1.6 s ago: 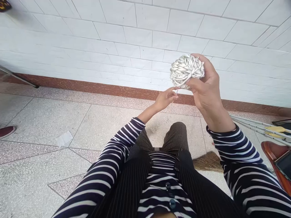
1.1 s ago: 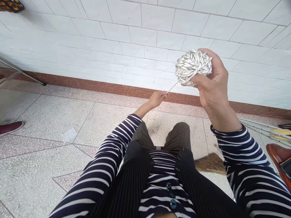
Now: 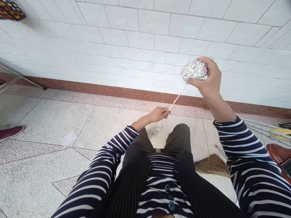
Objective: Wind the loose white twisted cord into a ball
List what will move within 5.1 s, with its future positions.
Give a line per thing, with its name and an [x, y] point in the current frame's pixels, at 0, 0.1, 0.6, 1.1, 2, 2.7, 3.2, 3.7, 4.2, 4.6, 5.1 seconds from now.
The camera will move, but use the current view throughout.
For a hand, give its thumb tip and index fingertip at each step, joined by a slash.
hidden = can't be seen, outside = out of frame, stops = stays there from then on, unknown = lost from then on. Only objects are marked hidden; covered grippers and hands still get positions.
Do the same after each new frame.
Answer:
ball of white twisted cord: [194, 71] [189, 81] [176, 122] [185, 128] [197, 124] [212, 113] [204, 117] [198, 114] [175, 101] [201, 101] [205, 112]
left hand: [168, 113]/[170, 116] [169, 116]/[170, 119] [168, 111]/[167, 115] [167, 121]/[167, 118] unknown
right hand: [187, 82]/[195, 61] [185, 89]/[189, 74] [179, 126]/[172, 113] [190, 132]/[182, 118] [203, 128]/[196, 114] [218, 119]/[217, 112] [209, 122]/[207, 108] [205, 123]/[202, 116] [179, 105]/[177, 91] [203, 105]/[205, 97] [208, 116]/[209, 109]

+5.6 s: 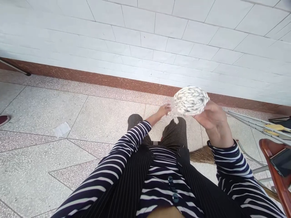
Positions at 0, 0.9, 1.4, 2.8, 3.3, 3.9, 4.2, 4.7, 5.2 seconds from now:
ball of white twisted cord: [191, 101] [204, 109] [232, 107] [179, 119] [178, 120] [180, 127] [175, 129] [194, 116] [173, 127]
right hand: [196, 107]/[194, 92] [208, 114]/[206, 99] [235, 112]/[236, 103] [184, 125]/[178, 110] [181, 126]/[177, 111] [183, 133]/[178, 117] [178, 134]/[173, 120] [202, 119]/[189, 107] [178, 134]/[169, 114]

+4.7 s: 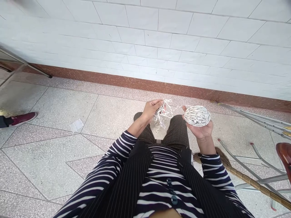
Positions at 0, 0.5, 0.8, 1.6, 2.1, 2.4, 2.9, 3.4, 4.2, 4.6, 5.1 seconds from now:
ball of white twisted cord: [197, 116] [175, 126] [175, 130] [181, 122] [184, 122] [181, 120] [182, 121] [192, 123] [217, 119] [206, 119] [202, 122]
left hand: [166, 101]/[165, 108] [168, 100]/[166, 108] [170, 100]/[168, 108] [172, 109]/[168, 113] [162, 105]/[163, 106] [163, 101]/[168, 109] [167, 117]/[169, 118] [152, 123]/[157, 125] [157, 116]/[160, 114] [179, 114]/[182, 108] [184, 125]/[189, 120]
right hand: [205, 118]/[193, 105] [179, 133]/[170, 112] [180, 135]/[168, 115] [182, 128]/[179, 113] [185, 127]/[183, 113] [183, 125]/[182, 113] [185, 123]/[181, 117] [199, 118]/[187, 112] [229, 119]/[215, 110] [217, 116]/[204, 106] [215, 118]/[197, 105]

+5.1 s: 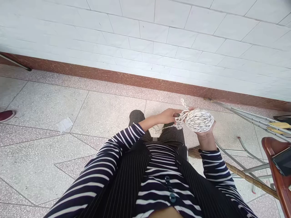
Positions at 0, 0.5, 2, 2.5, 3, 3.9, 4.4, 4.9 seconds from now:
ball of white twisted cord: [199, 121] [200, 120] [220, 112] hidden hidden [198, 77] [199, 82] [186, 81]
left hand: [181, 123]/[186, 118] [171, 105]/[166, 112] [142, 79]/[144, 83] [137, 92]/[139, 95] [139, 98]/[140, 96] [168, 92]/[166, 98] [159, 98]/[160, 101] [178, 87]/[177, 92]
right hand: [212, 117]/[194, 103] [210, 119]/[193, 107] [225, 109]/[222, 108] unknown

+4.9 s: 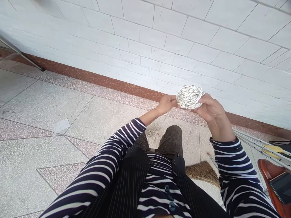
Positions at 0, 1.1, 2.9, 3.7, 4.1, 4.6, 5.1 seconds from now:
ball of white twisted cord: [190, 97] [186, 91] [194, 93] [179, 119] [183, 106] [191, 99] [204, 95]
left hand: [181, 101]/[180, 106] [179, 103]/[180, 105] [178, 114]/[174, 119] [165, 110]/[165, 112] [165, 117]/[165, 116] [163, 121]/[160, 122] [156, 116]/[155, 118]
right hand: [193, 100]/[190, 94] [188, 98]/[189, 80] [188, 98]/[198, 89] [183, 120]/[177, 114] [187, 107]/[181, 100] [196, 99]/[190, 93] [209, 97]/[202, 91]

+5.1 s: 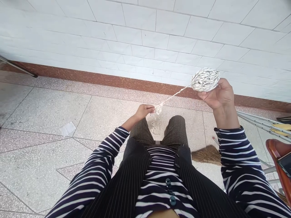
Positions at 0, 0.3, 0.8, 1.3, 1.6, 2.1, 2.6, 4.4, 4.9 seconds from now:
ball of white twisted cord: [205, 80] [215, 76] [204, 80] [217, 103] [218, 98] [230, 95] [235, 92] [287, 21] [281, 29]
left hand: [155, 109]/[154, 111] [155, 103]/[153, 108] [161, 101]/[160, 105] [155, 96]/[154, 101] [155, 95]/[154, 101] [146, 95]/[149, 97] [150, 95]/[150, 101] [143, 99]/[143, 98] [184, 102]/[183, 98]
right hand: [211, 81]/[203, 75] [221, 77]/[213, 73] [216, 80]/[208, 67] [227, 103]/[213, 87] [228, 99]/[220, 83] [251, 99]/[243, 86] [244, 97]/[246, 89] outside [288, 39]/outside

